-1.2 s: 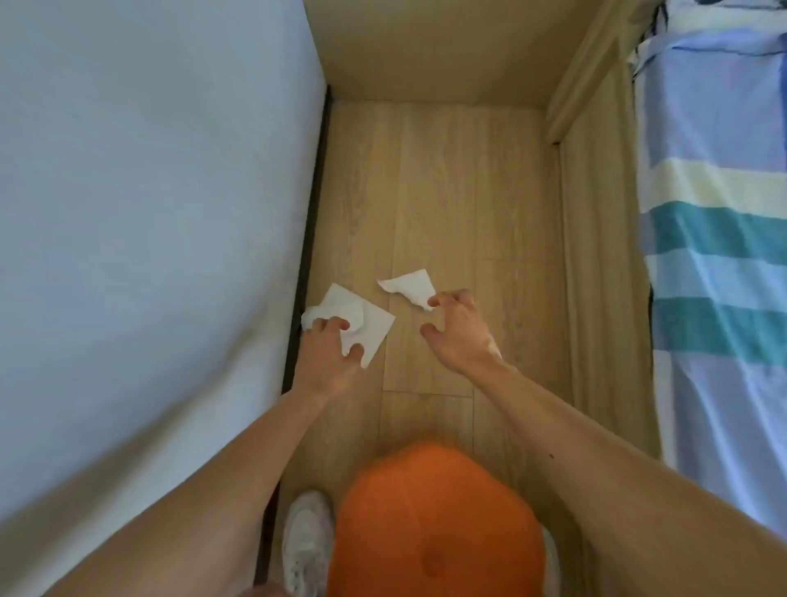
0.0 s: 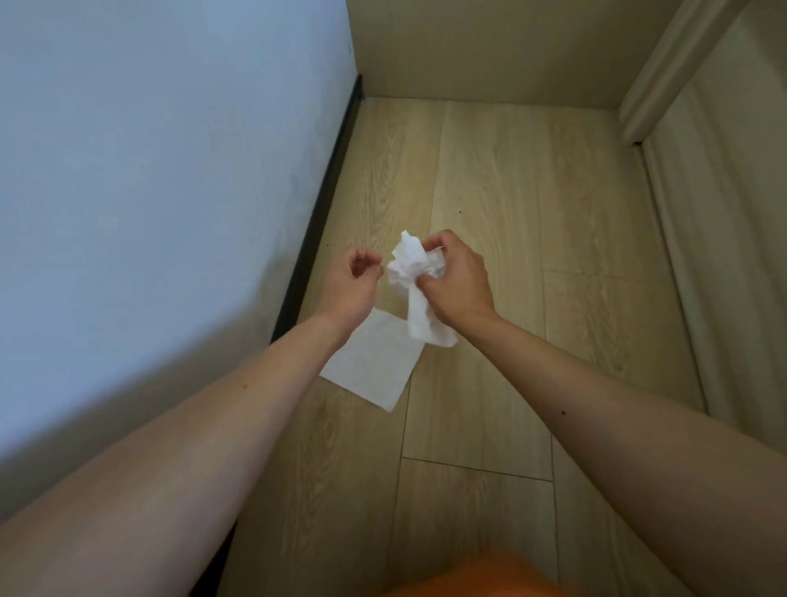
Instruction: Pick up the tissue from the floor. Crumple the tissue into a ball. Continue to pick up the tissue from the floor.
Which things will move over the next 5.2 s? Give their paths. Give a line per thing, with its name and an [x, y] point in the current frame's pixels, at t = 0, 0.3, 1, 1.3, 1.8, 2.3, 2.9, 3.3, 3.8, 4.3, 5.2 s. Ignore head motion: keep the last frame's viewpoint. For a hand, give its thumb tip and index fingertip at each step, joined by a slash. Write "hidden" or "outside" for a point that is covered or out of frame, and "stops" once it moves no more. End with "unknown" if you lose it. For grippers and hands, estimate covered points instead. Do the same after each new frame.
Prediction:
white tissue: [424, 295] [451, 305] hidden hidden hidden hidden outside outside hidden hidden hidden
crumpled white tissue: [407, 259] [440, 273] hidden hidden hidden hidden hidden hidden hidden hidden hidden
left hand: [381, 269]/[383, 261] [369, 351]/[363, 340] unknown
right hand: [425, 275]/[423, 250] [458, 289]/[451, 282] unknown

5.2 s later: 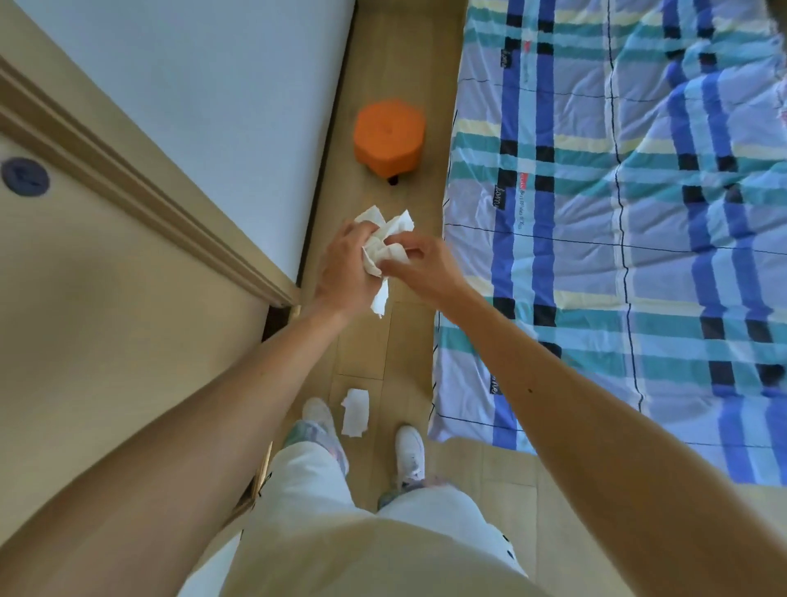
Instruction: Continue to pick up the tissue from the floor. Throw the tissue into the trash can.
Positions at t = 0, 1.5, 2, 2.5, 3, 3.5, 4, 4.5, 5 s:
white tissue: [384, 250] [324, 426] [368, 418] [503, 559] outside outside outside outside outside
left hand: [391, 262]/[377, 234] [326, 431]/[322, 418] [375, 438]/[384, 411] outside/[566, 596] outside outside outside outside outside
right hand: [376, 263]/[374, 255] [347, 439]/[353, 420] [376, 421]/[372, 423] outside/[545, 596] outside outside outside outside outside

